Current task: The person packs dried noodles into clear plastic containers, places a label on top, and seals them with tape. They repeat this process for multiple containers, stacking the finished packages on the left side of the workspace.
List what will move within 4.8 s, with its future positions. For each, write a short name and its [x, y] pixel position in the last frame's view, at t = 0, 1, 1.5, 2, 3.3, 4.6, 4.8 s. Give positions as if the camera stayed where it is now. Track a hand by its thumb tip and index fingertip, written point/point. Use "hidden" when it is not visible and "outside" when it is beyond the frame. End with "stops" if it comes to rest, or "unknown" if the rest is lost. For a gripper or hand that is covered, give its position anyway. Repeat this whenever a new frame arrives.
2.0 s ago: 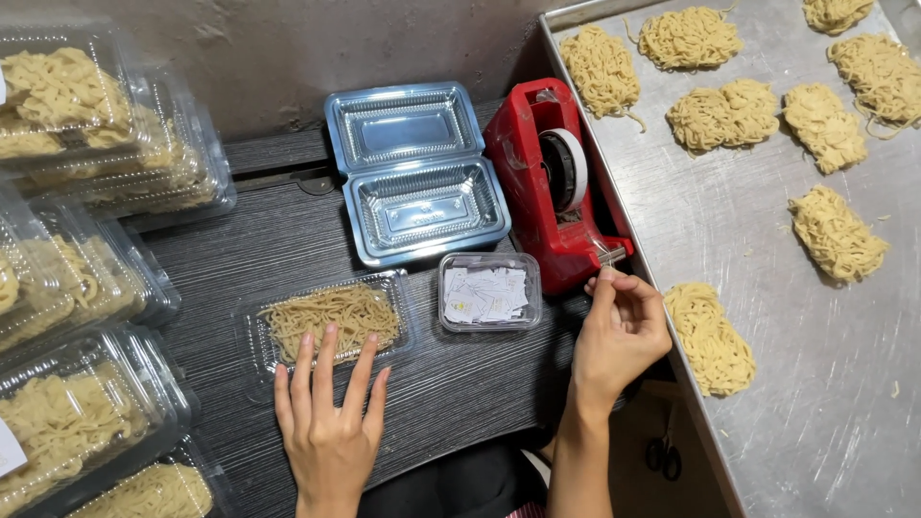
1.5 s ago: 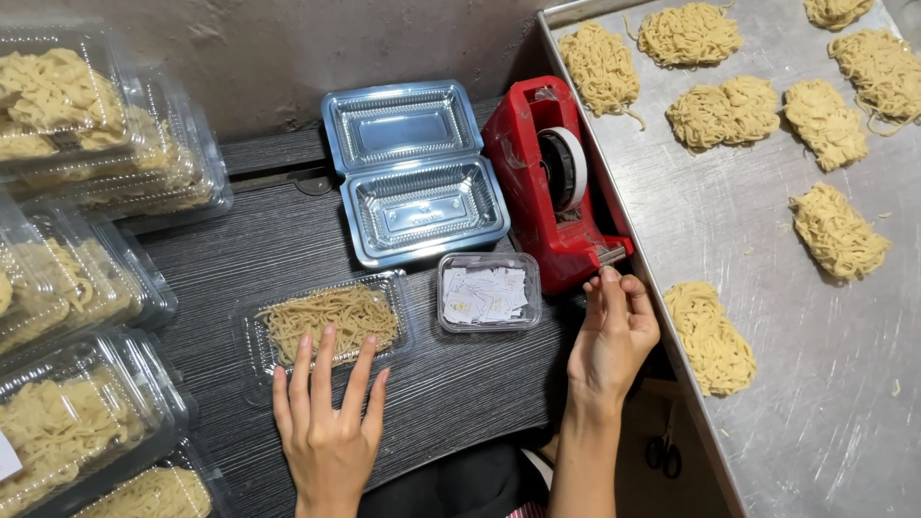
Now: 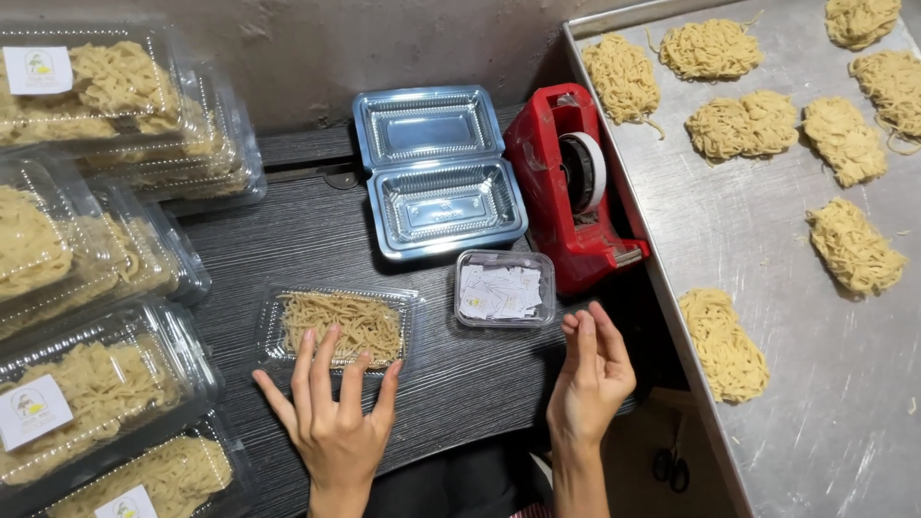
small clear plastic container of noodles: [341, 329] [335, 338] [333, 336] [333, 337] [336, 337] [357, 354] [366, 359]
strip of clear tape: [587, 308] [418, 346] [416, 340] [413, 345] [415, 337] hidden hidden
left hand: [397, 362]/[369, 362] [375, 362]/[351, 382] [371, 362]/[352, 380] [370, 363]/[351, 380] [372, 368]/[355, 383] [383, 410]/[378, 365] [348, 457]/[380, 391]
right hand: [587, 324]/[595, 307] [425, 369]/[424, 353] [418, 361]/[423, 344] [410, 360]/[419, 343] [416, 348]/[411, 368] [619, 244]/[623, 259] [613, 245]/[625, 252]

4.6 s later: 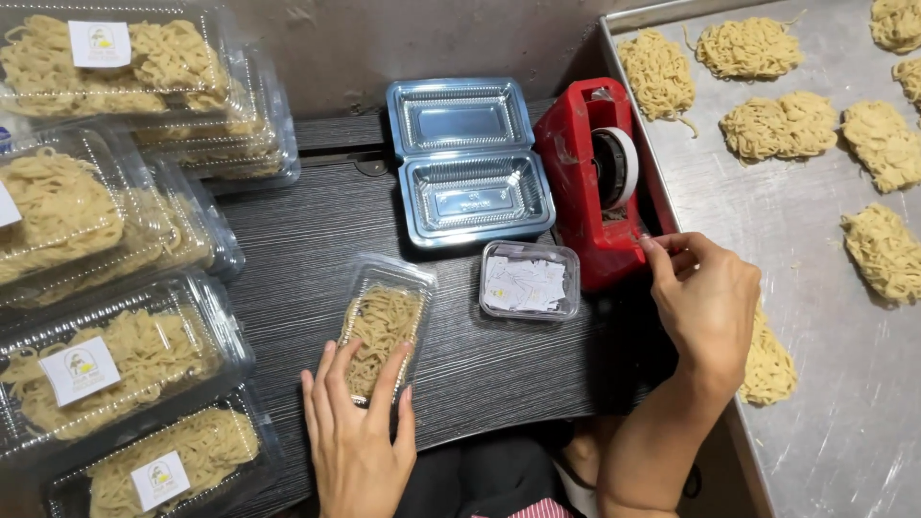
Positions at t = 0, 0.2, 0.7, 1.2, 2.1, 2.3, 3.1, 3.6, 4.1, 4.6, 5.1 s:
strip of clear tape: hidden hidden hidden hidden hidden [643, 200] [669, 226] [663, 256] [658, 244] [660, 257] [661, 259]
left hand: [407, 391]/[405, 347] [370, 437]/[405, 373] [341, 362]/[372, 370] [347, 356]/[378, 367] [539, 346]/[550, 347] [631, 283]/[629, 269] [640, 224]/[661, 222] [630, 221]/[659, 223] [630, 225]/[661, 229] [642, 247]/[660, 244] [644, 250]/[662, 244]
right hand: [648, 240]/[652, 255] [643, 240]/[654, 248] [665, 233]/[671, 226] [644, 216]/[656, 214] [643, 202]/[646, 204] [647, 200]/[641, 205] [676, 228]/[705, 205] [660, 269]/[668, 253] [662, 255]/[659, 254] [662, 261]/[646, 272] [663, 265]/[648, 273]

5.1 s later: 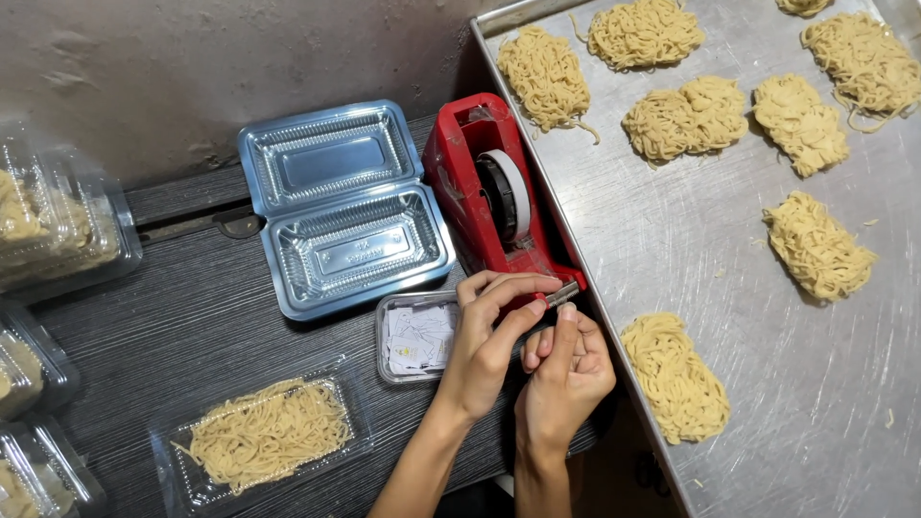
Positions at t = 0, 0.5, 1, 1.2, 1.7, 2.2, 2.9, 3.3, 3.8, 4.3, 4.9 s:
small clear plastic container of noodles: [265, 433] [265, 433] [265, 433] [265, 433] [265, 433] [272, 435] [259, 444] [255, 447] [252, 448] [245, 451] [237, 458]
strip of clear tape: [567, 302] [565, 303] [561, 302] [563, 303] [551, 359] [383, 423] [367, 410] [367, 411] [389, 404] [361, 412] [361, 418]
left hand: [535, 307]/[560, 291] [542, 312]/[561, 292] [547, 321]/[560, 291] [549, 325]/[558, 296] [478, 363]/[482, 333] [348, 455]/[317, 430] [302, 484]/[301, 470] [300, 487]/[299, 473] [301, 487]/[300, 473] [300, 487]/[298, 471] [304, 486]/[293, 484]
right hand: [569, 309]/[555, 319] [567, 311]/[546, 319] [556, 311]/[553, 304] [564, 302]/[540, 305] [553, 368]/[540, 366] [389, 432]/[382, 430] [372, 411]/[375, 423] [370, 410]/[371, 420] [391, 406]/[393, 416] [368, 416]/[363, 414] [366, 413]/[358, 436]

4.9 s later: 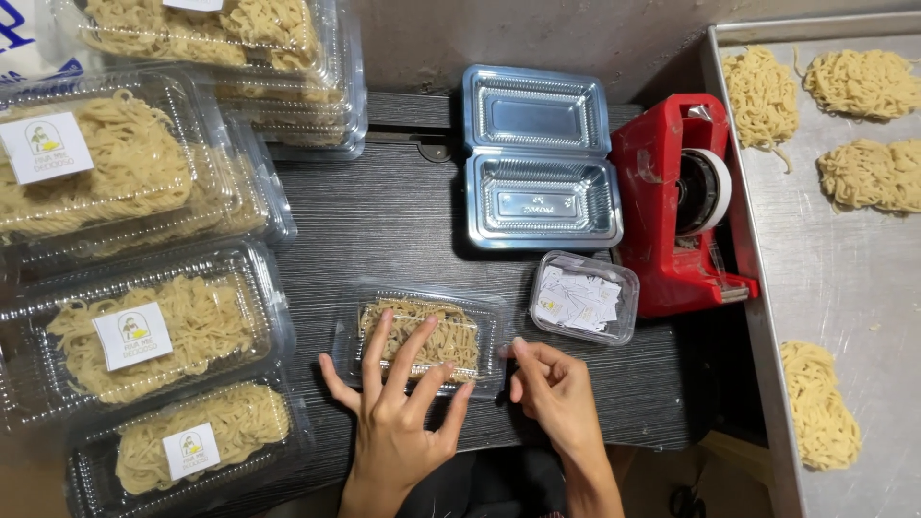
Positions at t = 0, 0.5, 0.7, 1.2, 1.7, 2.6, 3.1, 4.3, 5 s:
small clear plastic container of noodles: [419, 340] [425, 339] [426, 319] [428, 310] [427, 309] [432, 329] [420, 319] stops
strip of clear tape: hidden hidden hidden hidden hidden hidden hidden [742, 279] [732, 302]
left hand: [471, 382]/[456, 378] [529, 376]/[491, 336] [487, 388]/[496, 352] [479, 393]/[490, 358] [482, 393]/[486, 358] [494, 380]/[451, 310] [591, 360]/[578, 316] [735, 270]/[735, 276] [741, 278]/[732, 282]
right hand: [517, 342]/[496, 361] [569, 386]/[555, 392] [577, 388]/[567, 391] [479, 390]/[473, 392] [486, 382]/[474, 394] [585, 389]/[580, 402] [674, 364]/[667, 362] [753, 293]/[753, 286] [733, 308]/[718, 320]

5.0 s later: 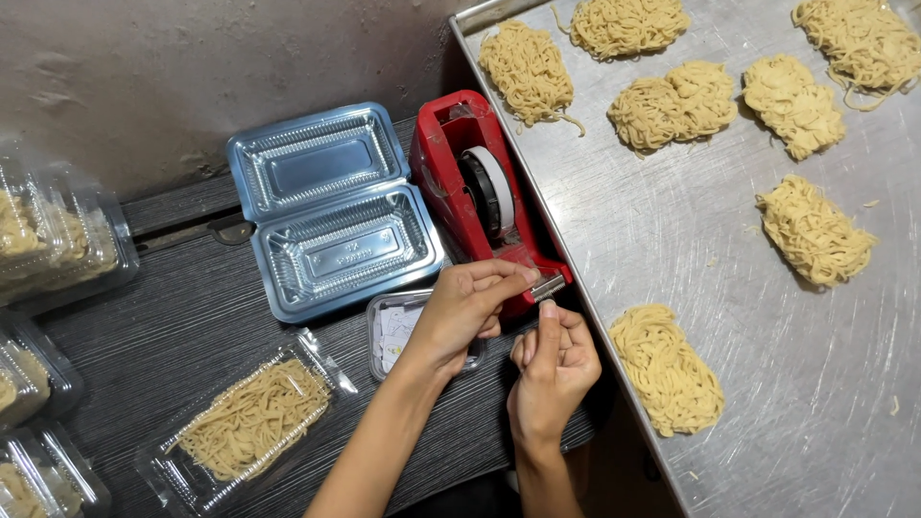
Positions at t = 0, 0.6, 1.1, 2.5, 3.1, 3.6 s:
strip of clear tape: [547, 299] [546, 298] [549, 347] [341, 489] [306, 503] [299, 479]
left hand: [537, 278]/[537, 281] [533, 275]/[541, 286] [513, 282]/[479, 250] outside/[329, 513] outside/[278, 513] outside/[221, 489]
right hand: [548, 306]/[540, 322] [540, 304]/[535, 308] [552, 358]/[534, 347] [359, 476]/[348, 475] [328, 494]/[329, 497] [303, 493]/[290, 465]

